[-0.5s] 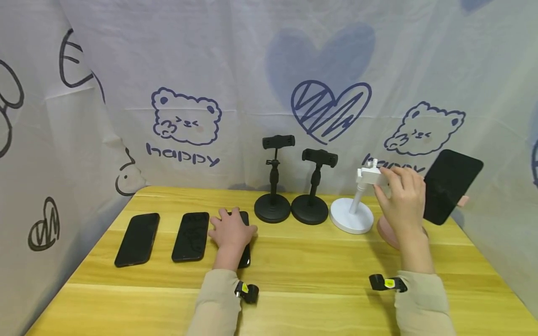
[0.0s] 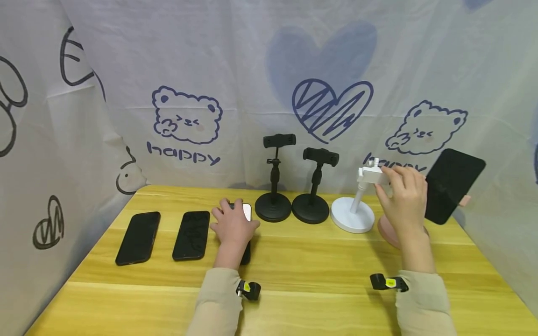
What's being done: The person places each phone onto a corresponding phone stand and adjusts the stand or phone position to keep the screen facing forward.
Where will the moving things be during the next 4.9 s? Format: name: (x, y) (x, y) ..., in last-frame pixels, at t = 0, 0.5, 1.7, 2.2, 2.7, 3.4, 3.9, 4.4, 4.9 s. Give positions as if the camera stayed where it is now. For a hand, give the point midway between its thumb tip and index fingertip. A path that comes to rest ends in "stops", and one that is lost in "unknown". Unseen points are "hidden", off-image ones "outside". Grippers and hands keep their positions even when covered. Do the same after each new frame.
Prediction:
black smartphone: (240, 233) (240, 230) (242, 227) (242, 227) (243, 227) (244, 225) (247, 215) (258, 212) (269, 213)
left hand: (248, 207) (248, 204) (252, 202) (252, 203) (253, 202) (254, 200) (257, 194) (268, 193) (278, 193)

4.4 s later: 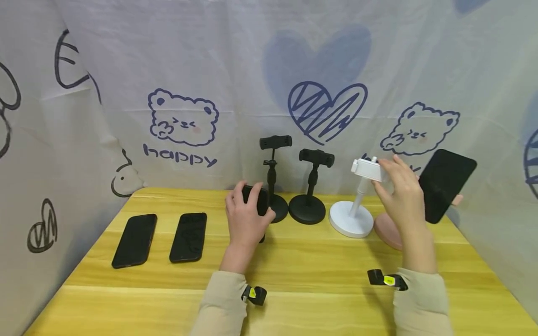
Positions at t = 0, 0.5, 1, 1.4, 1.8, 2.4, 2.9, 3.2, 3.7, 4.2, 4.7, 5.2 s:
black smartphone: (255, 213) (266, 214) (279, 215) (293, 216) (308, 210) (316, 203) (331, 195) (338, 190) (343, 184) (355, 180) (364, 177) (374, 177)
white phone stand: (357, 201) (358, 202) (358, 201) (358, 202) (359, 202) (358, 201) (359, 201) (359, 201) (359, 201) (359, 206) (355, 216) (356, 212)
left hand: (264, 195) (275, 194) (288, 199) (302, 201) (316, 197) (325, 188) (340, 179) (347, 173) (353, 167) (364, 160) (374, 155) (384, 154)

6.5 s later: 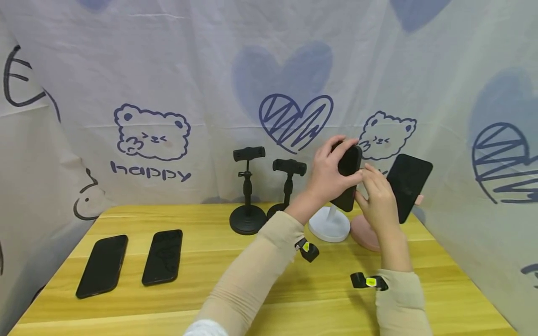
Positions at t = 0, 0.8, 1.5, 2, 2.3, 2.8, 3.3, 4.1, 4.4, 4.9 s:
left hand: (353, 157) (357, 160) (353, 158) (350, 158) (349, 159) (348, 158) (347, 158) (351, 157) (349, 159) (341, 166)

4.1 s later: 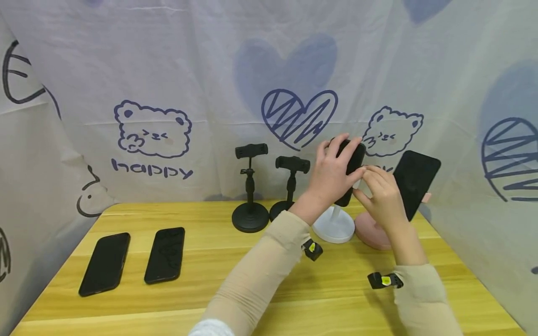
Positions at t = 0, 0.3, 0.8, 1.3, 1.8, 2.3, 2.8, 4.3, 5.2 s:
white phone stand: (336, 213) (335, 212) (335, 212) (334, 212) (320, 228) stops
left hand: (356, 155) (353, 157) (346, 163) (336, 173) (331, 180) (309, 183) (279, 184) (195, 181) (186, 203)
right hand: (351, 180) (351, 179) (351, 179) (352, 179) (354, 180) (352, 182) (353, 182) (332, 184) (301, 172)

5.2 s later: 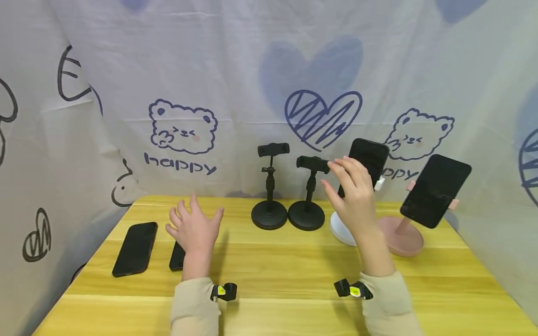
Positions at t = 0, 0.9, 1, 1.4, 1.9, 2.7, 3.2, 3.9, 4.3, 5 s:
black smartphone: (184, 246) (184, 246) (184, 246) (188, 245) (188, 245) (187, 245) (190, 233) (193, 223) (194, 218) (196, 211)
left hand: (209, 198) (198, 217) (197, 218) (198, 221) (200, 219) (200, 219) (201, 206) (198, 197) (200, 191) (206, 183)
right hand: (322, 172) (311, 171) (311, 172) (311, 170) (312, 169) (311, 169) (311, 169) (314, 167) (319, 165) (318, 165)

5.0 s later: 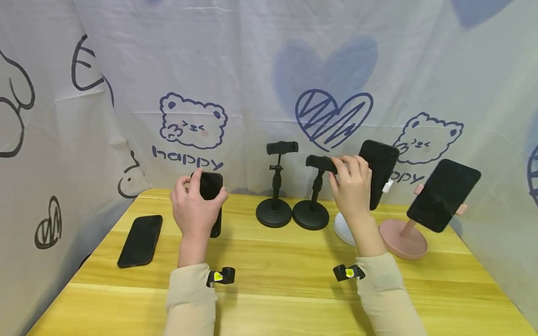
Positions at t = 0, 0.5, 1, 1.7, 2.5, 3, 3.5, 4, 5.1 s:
black smartphone: (209, 204) (220, 202) (239, 202) (265, 198) (290, 177) (307, 169) (317, 165) (319, 162) (322, 164)
left hand: (215, 178) (226, 175) (244, 175) (271, 172) (297, 152) (311, 142) (319, 138) (320, 135) (325, 140)

